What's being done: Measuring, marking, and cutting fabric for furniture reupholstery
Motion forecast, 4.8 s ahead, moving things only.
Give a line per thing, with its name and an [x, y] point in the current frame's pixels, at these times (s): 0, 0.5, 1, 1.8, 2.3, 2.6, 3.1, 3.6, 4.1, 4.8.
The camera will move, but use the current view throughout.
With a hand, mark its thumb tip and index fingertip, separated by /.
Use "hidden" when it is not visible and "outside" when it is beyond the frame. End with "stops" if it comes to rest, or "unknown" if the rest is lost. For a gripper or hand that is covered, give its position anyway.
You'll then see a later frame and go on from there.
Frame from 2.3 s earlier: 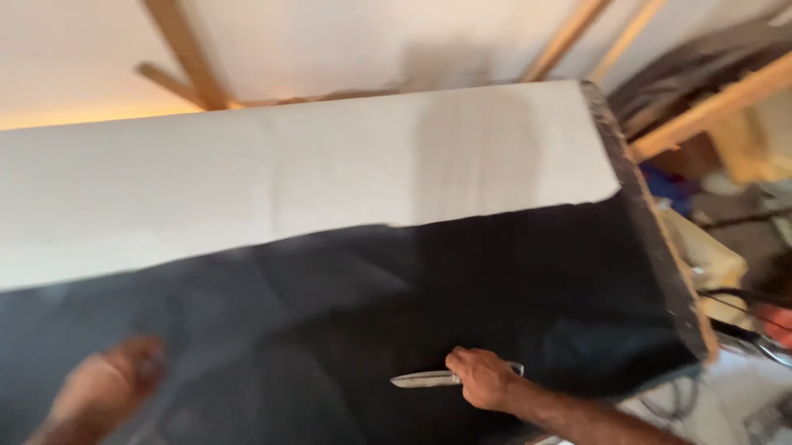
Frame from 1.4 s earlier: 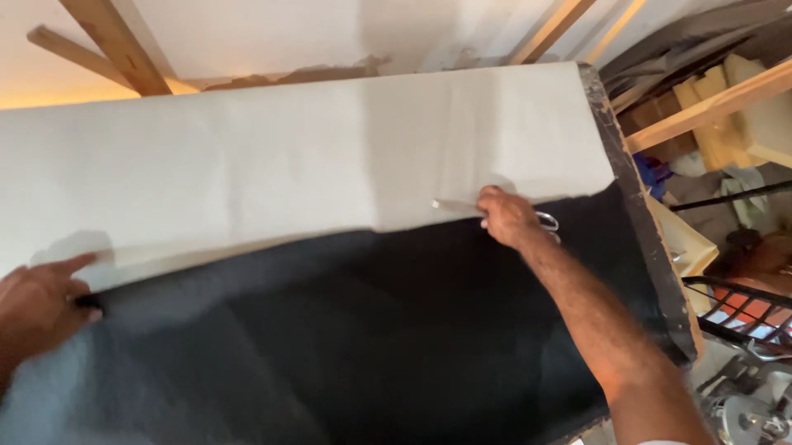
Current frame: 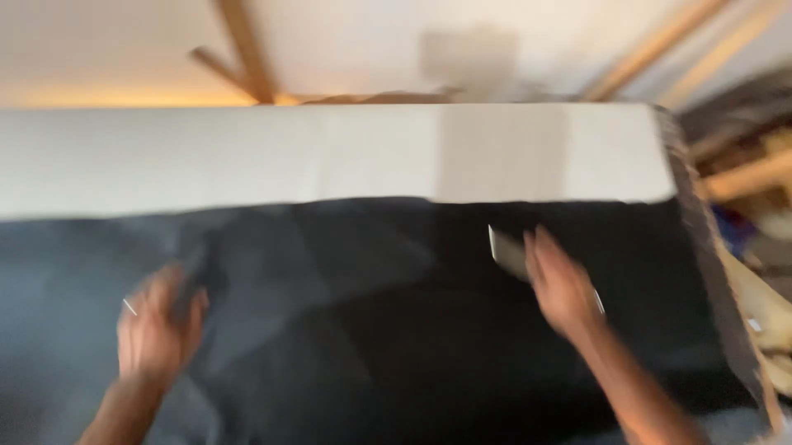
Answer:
silver scissors: [542, 269] [491, 340] [423, 435] [228, 377] outside outside outside outside outside outside
large black vinyl sheet with white backing: [371, 272] [371, 272] [371, 272] [371, 272] [332, 292] [336, 307] [341, 315] [321, 338] stops
padded wooden chair seat: hidden hidden outside [128, 355] [132, 340] [132, 340] [132, 340] [133, 395] [130, 414] [92, 441]

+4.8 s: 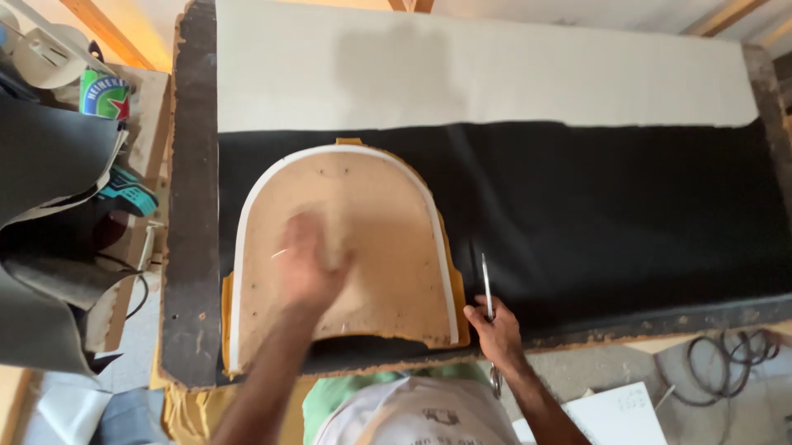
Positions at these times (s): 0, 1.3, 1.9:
silver scissors: [490, 321] [368, 148] [357, 164]
large black vinyl sheet with white backing: [495, 192] [446, 148] [452, 141]
padded wooden chair seat: [343, 253] [325, 255] [325, 255]
left hand: [352, 251]/[318, 217] [402, 194]/[367, 157] [401, 209]/[373, 175]
right hand: [466, 309]/[476, 304] [354, 154]/[355, 158] [359, 161]/[357, 164]

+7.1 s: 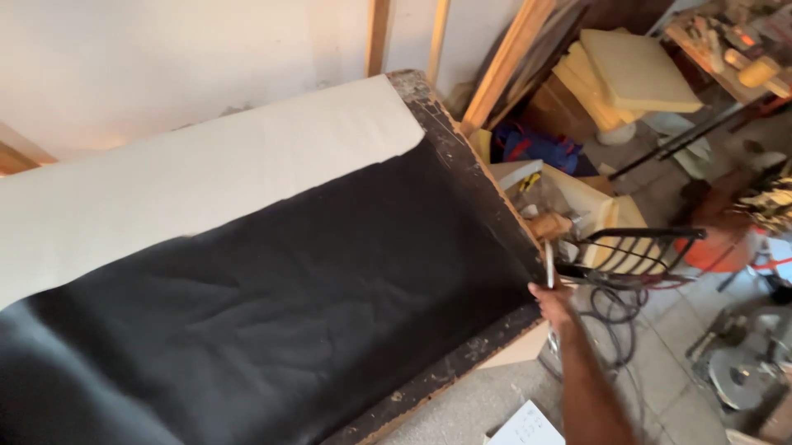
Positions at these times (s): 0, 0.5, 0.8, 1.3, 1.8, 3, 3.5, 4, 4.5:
silver scissors: [551, 294] [446, 383] outside outside outside outside outside outside [156, 403]
large black vinyl sheet with white backing: [247, 278] [211, 295] [189, 304] [189, 304] [189, 304] [180, 306] [170, 314] [175, 282] [175, 282]

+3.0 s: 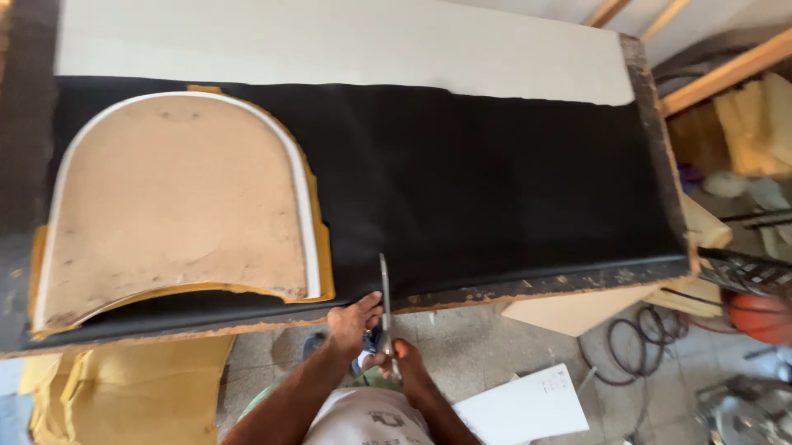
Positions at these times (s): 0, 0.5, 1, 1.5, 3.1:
silver scissors: [387, 321] [388, 318] [429, 333] [408, 206] [382, 192]
large black vinyl sheet with white backing: [377, 155] [370, 157] [381, 133] stops
padded wooden chair seat: [179, 204] [179, 204] [179, 204] [179, 204] [214, 157]
left hand: [380, 293]/[378, 300] [378, 296]/[375, 302] [376, 302]/[373, 309] [237, 314]/[241, 323] [113, 272]/[79, 264]
right hand: [382, 360]/[380, 357] [377, 356]/[387, 360] [458, 377]/[467, 380] [421, 237]/[425, 219] [306, 161]/[328, 159]

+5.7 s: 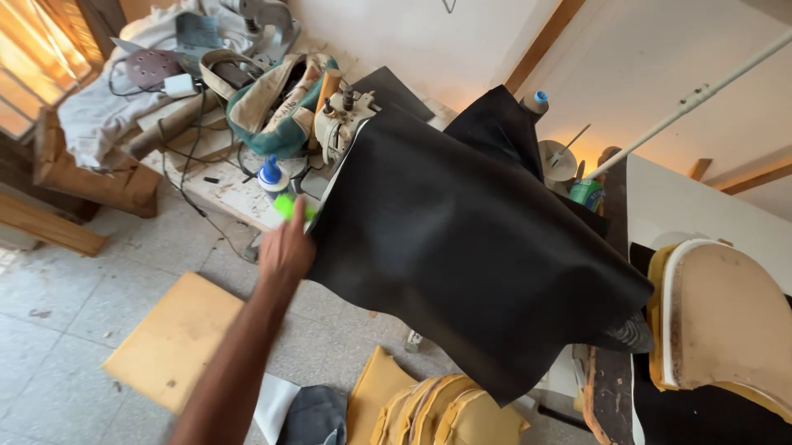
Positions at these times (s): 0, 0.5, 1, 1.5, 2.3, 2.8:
green tape measure with yellow blade: [292, 208] [327, 346] outside [432, 404] [418, 414] [400, 381]
loose black vinyl piece: [470, 247] [470, 247] [466, 269] [459, 242] [447, 224] [437, 217]

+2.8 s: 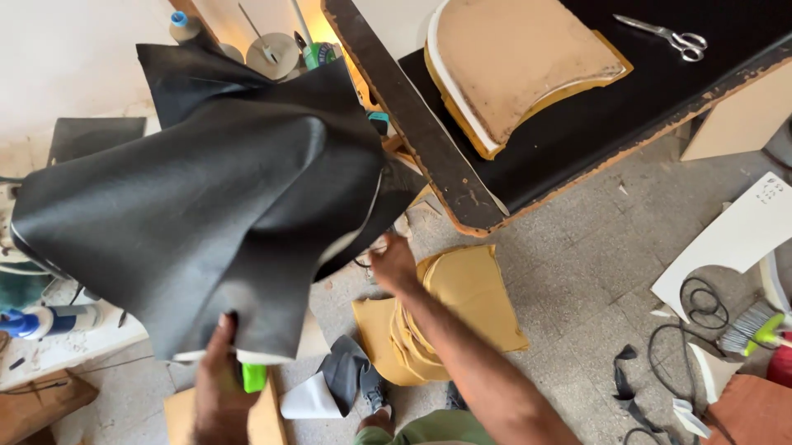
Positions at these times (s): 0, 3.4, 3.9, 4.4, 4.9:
green tape measure with yellow blade: [252, 373] [651, 95] [649, 97] [651, 100] [655, 95]
left hand: [266, 359]/[232, 312] [637, 69]/[627, 87] [655, 93]/[643, 100] [656, 95]/[649, 96] [662, 90]/[655, 93]
right hand: [369, 252]/[373, 243] outside outside outside outside

